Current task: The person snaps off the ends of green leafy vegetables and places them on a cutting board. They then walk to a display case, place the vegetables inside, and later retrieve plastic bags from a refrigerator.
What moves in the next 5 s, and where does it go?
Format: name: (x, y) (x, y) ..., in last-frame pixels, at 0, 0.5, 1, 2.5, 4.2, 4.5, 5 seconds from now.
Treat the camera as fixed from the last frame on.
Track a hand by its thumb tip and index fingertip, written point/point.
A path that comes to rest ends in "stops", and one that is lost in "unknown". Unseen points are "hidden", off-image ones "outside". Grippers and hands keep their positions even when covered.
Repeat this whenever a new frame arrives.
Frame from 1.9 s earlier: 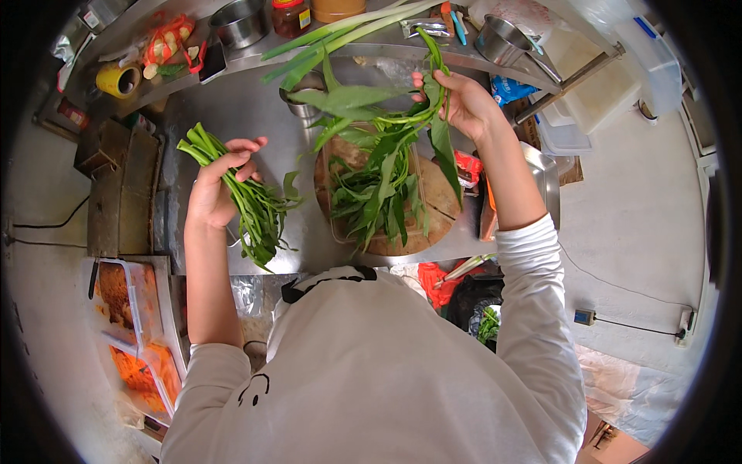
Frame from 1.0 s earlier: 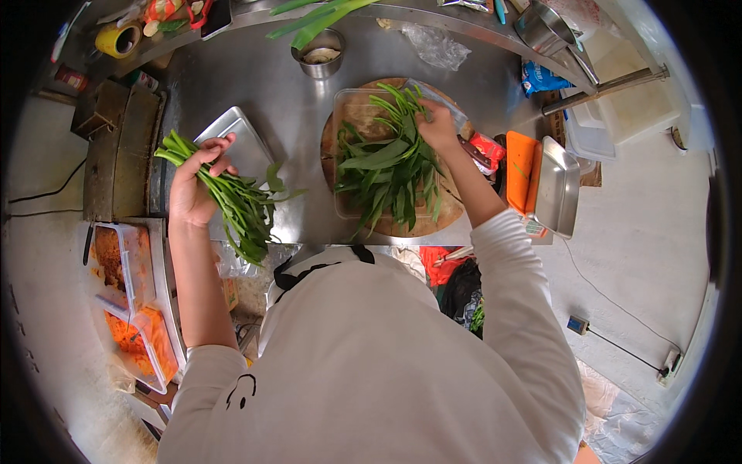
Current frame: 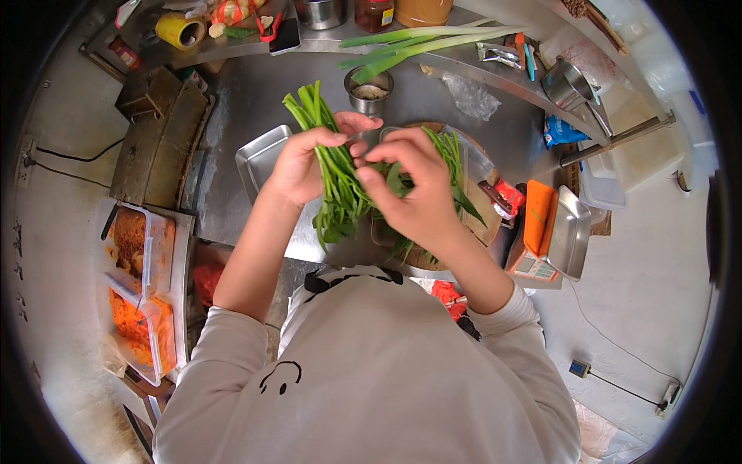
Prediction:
bunch of green leafy vegetables: (330, 166) (352, 168) (301, 162) (353, 169) (301, 183) (314, 194) (323, 187)
left hand: (341, 132)/(367, 124) (367, 118)/(382, 126) (307, 119)/(324, 111) (390, 164)/(394, 161) (281, 142)/(300, 127) (302, 154)/(320, 144) (309, 146)/(326, 138)
right hand: (368, 174)/(378, 159) (372, 151)/(380, 149) (474, 93)/(468, 95) (369, 149)/(374, 127) (480, 125)/(480, 125) (448, 162)/(452, 155) (441, 146)/(441, 142)

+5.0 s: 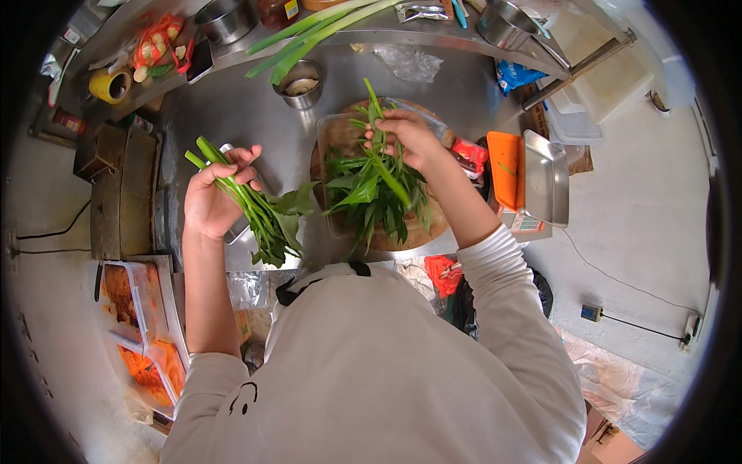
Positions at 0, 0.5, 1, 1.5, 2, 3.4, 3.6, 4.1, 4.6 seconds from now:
bunch of green leafy vegetables: (253, 203) (264, 193) (283, 170) (304, 170) (268, 161) (196, 218) (235, 188) (285, 127) (309, 113)
left hand: (228, 168)/(243, 155) (248, 154)/(266, 142) (260, 111)/(290, 115) (281, 109)/(297, 99) (234, 104)/(249, 105) (175, 177)/(182, 168) (262, 123)/(276, 111) (295, 44)/(294, 47) (307, 21)/(304, 30)
right hand: (377, 123)/(377, 119) (383, 170)/(389, 140) (336, 133)/(345, 125) (320, 109)/(320, 108) (389, 71)/(381, 71) (433, 70)/(432, 76) (393, 48)/(387, 55) (310, 48)/(302, 61) (338, 38)/(325, 65)

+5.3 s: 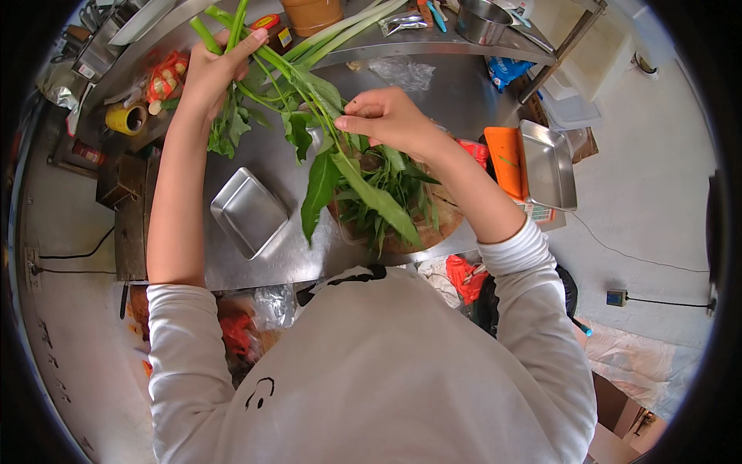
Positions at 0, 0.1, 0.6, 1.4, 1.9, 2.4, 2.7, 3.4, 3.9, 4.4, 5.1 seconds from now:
bunch of green leafy vegetables: (290, 104) (292, 102) (296, 116) (297, 127) (297, 158) (373, 158) (272, 173) (239, 251) (271, 202) (308, 175) (231, 230)
left hand: (263, 33)/(262, 42) (262, 35)/(263, 44) (273, 46)/(270, 57) (268, 67)/(266, 77) (266, 87)/(270, 90) (356, 101)/(362, 101) (277, 124)/(275, 107) (221, 213)/(225, 202) (243, 163)/(278, 137) (282, 140)/(314, 106) (217, 186)/(223, 185)
right hand: (340, 126)/(347, 121) (350, 124)/(352, 119) (375, 133)/(363, 139) (474, 170)/(472, 164) (556, 305)/(561, 305) (418, 154)/(408, 128) (379, 136)/(382, 142) (434, 139)/(432, 141) (419, 153)/(416, 142) (315, 164)/(313, 159) (401, 118)/(393, 119)

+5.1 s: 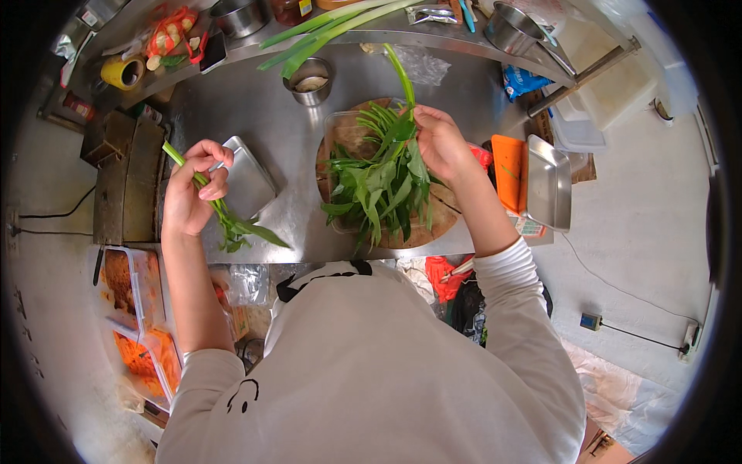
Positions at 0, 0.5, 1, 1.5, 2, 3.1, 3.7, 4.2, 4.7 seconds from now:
bunch of green leafy vegetables: (218, 206) (224, 217) (237, 208) (264, 144) (302, 132) (377, 175) (381, 180) (380, 181) (365, 190)
clear plastic container: (377, 172) (377, 172) (377, 172) (377, 172) (377, 172) (377, 172) (377, 172) (374, 176) (361, 181)
left hand: (208, 156)/(215, 156) (217, 175)/(223, 176) (196, 145)/(205, 144) (215, 78)/(230, 74) (213, 33)/(222, 26) (313, 137)/(292, 122) (301, 205)/(297, 195) (334, 227)/(329, 219) (309, 234)/(313, 210)
right hand: (416, 111)/(407, 111) (416, 107)/(408, 111) (400, 150)/(402, 149) (295, 159)/(294, 136) (314, 124)/(293, 143) (395, 168)/(400, 164) (492, 216)/(499, 224) (544, 325)/(563, 317) (517, 316)/(541, 301)

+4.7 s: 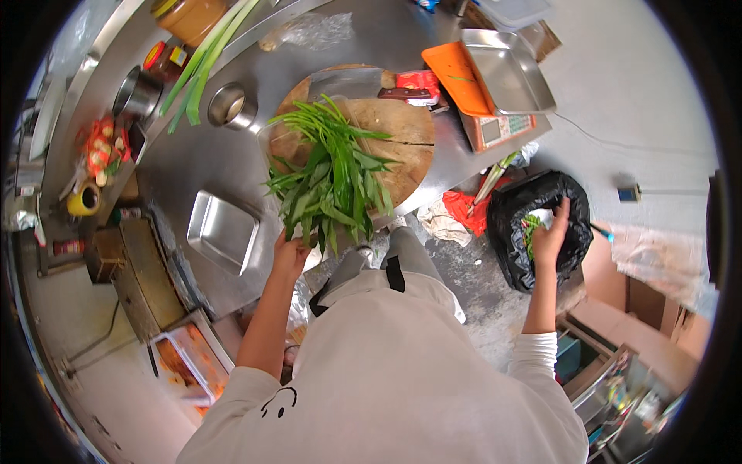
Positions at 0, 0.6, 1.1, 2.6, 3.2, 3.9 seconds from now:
bunch of green leafy vegetables: (330, 174) (455, 279) (558, 381) (661, 308) (660, 301) (662, 282)
clear plastic container: (322, 168) (458, 263) (566, 378) (664, 304) (664, 299) (665, 284)
left hand: (303, 240)/(297, 217) (375, 282)/(386, 257) (503, 347)/(517, 337) (645, 297)/(646, 291) (647, 282)/(647, 278) (653, 249)/(654, 248)
right hand: (546, 224)/(564, 198) (509, 290)/(515, 278) (556, 394)/(560, 388) (662, 336)/(664, 335) (661, 379)/(662, 378) (657, 327)/(660, 327)

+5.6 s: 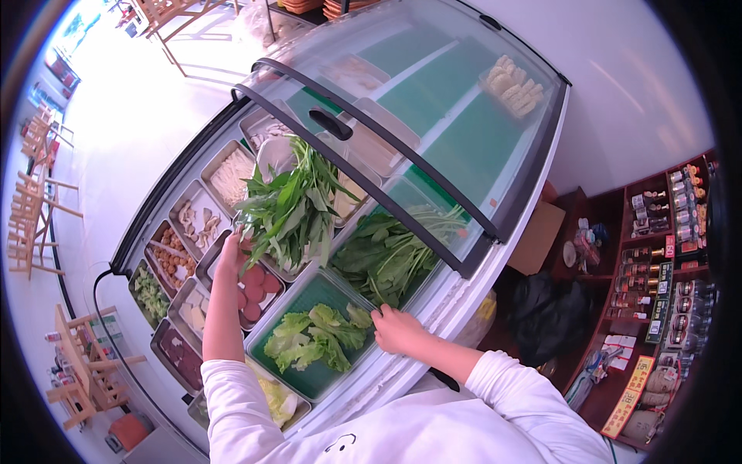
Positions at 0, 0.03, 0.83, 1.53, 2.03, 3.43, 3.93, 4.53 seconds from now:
bunch of green leafy vegetables: (290, 206) (292, 206) (387, 118) (463, 162) (467, 159) hidden hidden hidden
clear plastic container: (288, 197) (290, 197) (387, 121) (463, 162) (465, 159) hidden hidden hidden
sliding glass lid with black handle: (400, 128) (400, 128) (400, 128) (400, 128) (400, 128) (294, 207) (201, 339) (196, 373)
left hand: (241, 234)/(246, 223) (242, 229)/(247, 219) (340, 148)/(341, 140) (413, 164)/(411, 161) (326, 246)/(316, 220) outside/(276, 450) outside outside
right hand: (381, 332)/(382, 316) (380, 332)/(381, 317) (385, 343)/(382, 322) (381, 341)/(375, 319) (379, 284)/(380, 282) (239, 230)/(249, 211) (152, 330)/(149, 323) (137, 330)/(133, 324)

